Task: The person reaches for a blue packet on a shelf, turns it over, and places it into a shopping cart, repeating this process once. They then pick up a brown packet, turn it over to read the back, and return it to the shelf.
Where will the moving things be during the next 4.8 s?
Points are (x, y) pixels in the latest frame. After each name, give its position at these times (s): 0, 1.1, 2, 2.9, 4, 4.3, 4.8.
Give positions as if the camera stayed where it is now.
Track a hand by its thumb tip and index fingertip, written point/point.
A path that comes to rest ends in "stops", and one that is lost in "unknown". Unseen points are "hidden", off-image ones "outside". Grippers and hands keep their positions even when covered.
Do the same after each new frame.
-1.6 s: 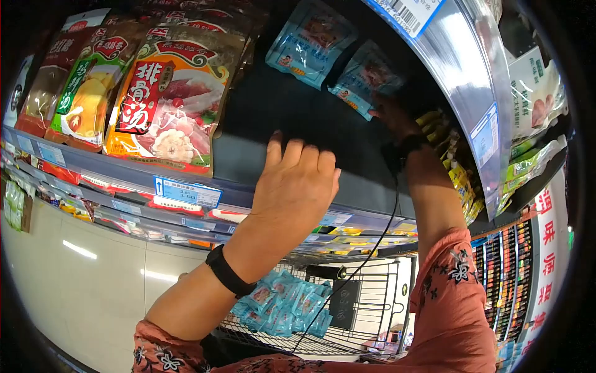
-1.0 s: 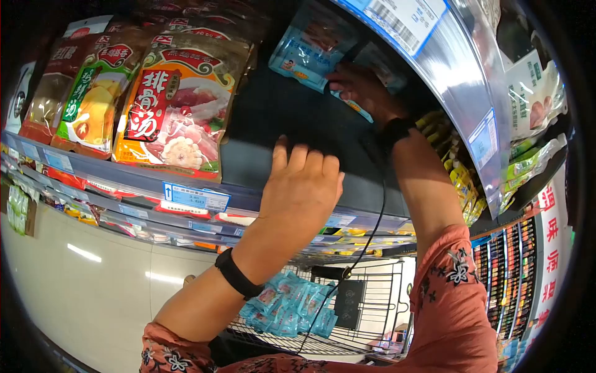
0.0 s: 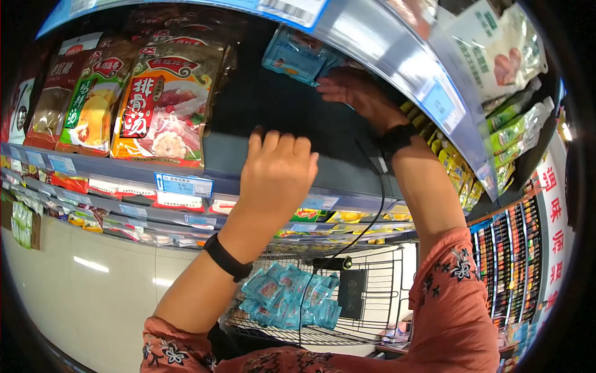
light blue seasoning packet: (333, 69) (348, 84) (348, 84) (348, 84) hidden hidden hidden
light blue seasoning packet: hidden (299, 305) (283, 291) (335, 301) (386, 333) (377, 332) (388, 337)
left hand: (313, 157)/(303, 149) (289, 317)/(283, 308) (266, 322)/(258, 316) (272, 316)/(264, 307) (334, 311)/(326, 305) (324, 304)/(315, 301) (334, 322)/(339, 306)
right hand: (341, 71)/(329, 70) (290, 313)/(291, 301) (265, 306)/(276, 300) (301, 299)/(304, 302) (352, 322)/(339, 308) (343, 326)/(332, 314) (352, 328)/(350, 315)

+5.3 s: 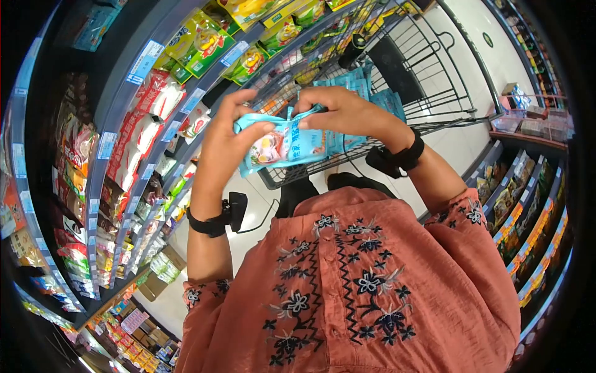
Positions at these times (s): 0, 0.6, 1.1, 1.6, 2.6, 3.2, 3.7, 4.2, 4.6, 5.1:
light blue seasoning packet: (279, 142) (268, 141) (266, 127) (251, 110) (224, 114) (205, 106) (97, 90) (87, 44) (92, 35) (100, 30)
left hand: (270, 124)/(256, 100) (243, 118)/(241, 119) (231, 114)/(242, 109) (227, 105)/(229, 101) (192, 108)/(203, 98) (193, 106)/(182, 87) (93, 99)/(101, 82) (75, 58)/(78, 52) (74, 49)/(72, 50) (77, 66)/(84, 42)
right hand: (305, 125)/(306, 117) (291, 122)/(294, 121) (284, 88)/(272, 93) (275, 72)/(263, 77) (255, 83)/(254, 87) (242, 69)/(235, 73) (131, 50)/(145, 52) (89, 20)/(95, 12) (93, 19)/(87, 16) (112, 13)/(104, 9)

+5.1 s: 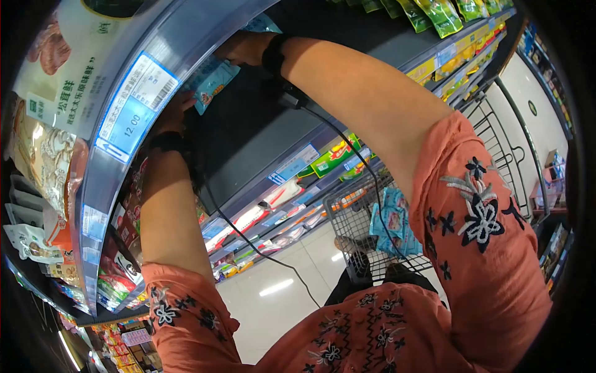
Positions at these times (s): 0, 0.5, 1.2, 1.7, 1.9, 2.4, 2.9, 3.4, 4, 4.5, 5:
light blue seasoning packet: hidden hidden hidden hidden hidden (389, 221) (389, 221) (388, 220) (382, 222) (391, 230) (415, 249)
left hand: (175, 111)/(183, 82) (199, 92)/(194, 82) (240, 79)/(222, 68) (298, 141)/(279, 115) (362, 230)/(355, 209) (357, 269)/(354, 263) (355, 261)/(353, 258) (353, 255)/(353, 254) (379, 246)/(369, 220) (384, 249)/(380, 233) (402, 268)/(399, 247)
right hand: (230, 64)/(220, 55) (247, 72)/(246, 62) (280, 60)/(268, 58) (397, 154)/(372, 151) (408, 195)/(396, 192) (424, 213)/(420, 210) (401, 215)/(402, 213) (398, 221)/(399, 224) (391, 221)/(386, 226) (423, 232)/(412, 236) (452, 215)/(436, 219)

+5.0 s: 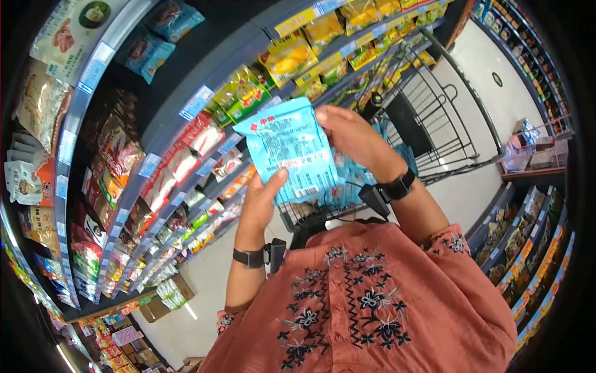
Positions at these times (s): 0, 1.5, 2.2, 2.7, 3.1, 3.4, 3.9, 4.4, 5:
light blue seasoning packet: (291, 151) (280, 173) (275, 137) (263, 142) (248, 182) (257, 196) (265, 170) (262, 177) (195, 89)
left hand: (283, 171)/(285, 158) (270, 164)/(272, 156) (257, 164)/(257, 156) (250, 165)/(245, 151) (241, 190)/(238, 169) (245, 192)/(247, 165) (234, 173)/(242, 165) (223, 164)/(235, 158) (181, 106)/(185, 95)
right hand: (319, 113)/(308, 122) (310, 177)/(289, 152) (289, 148)/(276, 141) (276, 160)/(270, 152) (264, 162)/(266, 148) (267, 184)/(265, 170) (272, 158)/(265, 154) (264, 154)/(264, 155) (198, 68)/(194, 72)

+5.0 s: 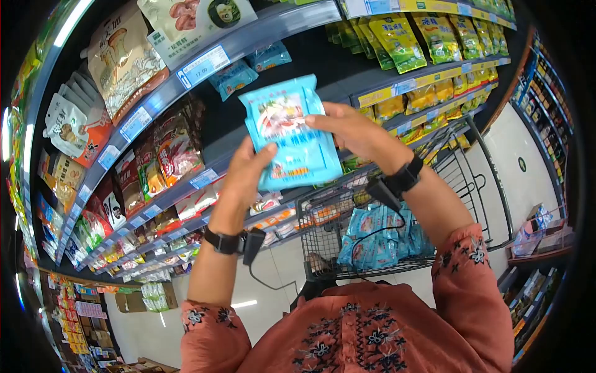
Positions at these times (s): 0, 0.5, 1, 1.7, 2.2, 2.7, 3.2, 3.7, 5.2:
light blue seasoning packet: (292, 133) (279, 72) (273, 68) (269, 72) (261, 73) hidden hidden hidden hidden
light blue seasoning packet: hidden hidden hidden hidden hidden (364, 221) (364, 221) (364, 221) (351, 205)
left hand: (277, 143)/(277, 133) (261, 69)/(258, 69) (258, 54)/(255, 50) (267, 58)/(263, 53) (268, 60)/(261, 52) unknown
right hand: (308, 119)/(297, 118) (290, 64)/(293, 59) (288, 52)/(286, 44) (282, 62)/(279, 53) (285, 65)/(279, 60) unknown

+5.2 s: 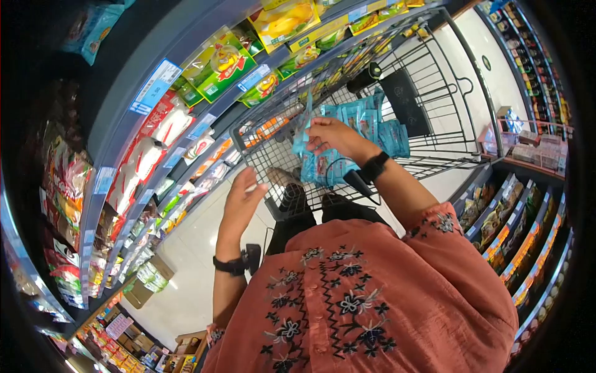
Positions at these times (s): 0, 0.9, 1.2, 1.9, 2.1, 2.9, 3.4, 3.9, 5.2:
light blue seasoning packet: (304, 126) (287, 167) (295, 176) (281, 161) (276, 168) (259, 167) (237, 167) (218, 159) (100, 37)
left hand: (265, 186)/(253, 170) (289, 205)/(295, 193) (289, 200)/(294, 189) (299, 204)/(282, 181) (325, 214)/(307, 190) (245, 195)/(237, 172) (223, 190)/(215, 171) (203, 188)/(194, 164) (66, 62)/(59, 49)
right hand: (308, 130)/(307, 134) (339, 133)/(332, 136) (315, 174)/(304, 169) (300, 183)/(280, 181) (302, 177)/(286, 177) (295, 182)/(273, 177) (285, 204)/(268, 186) (281, 198)/(263, 180) (110, 15)/(115, 15)

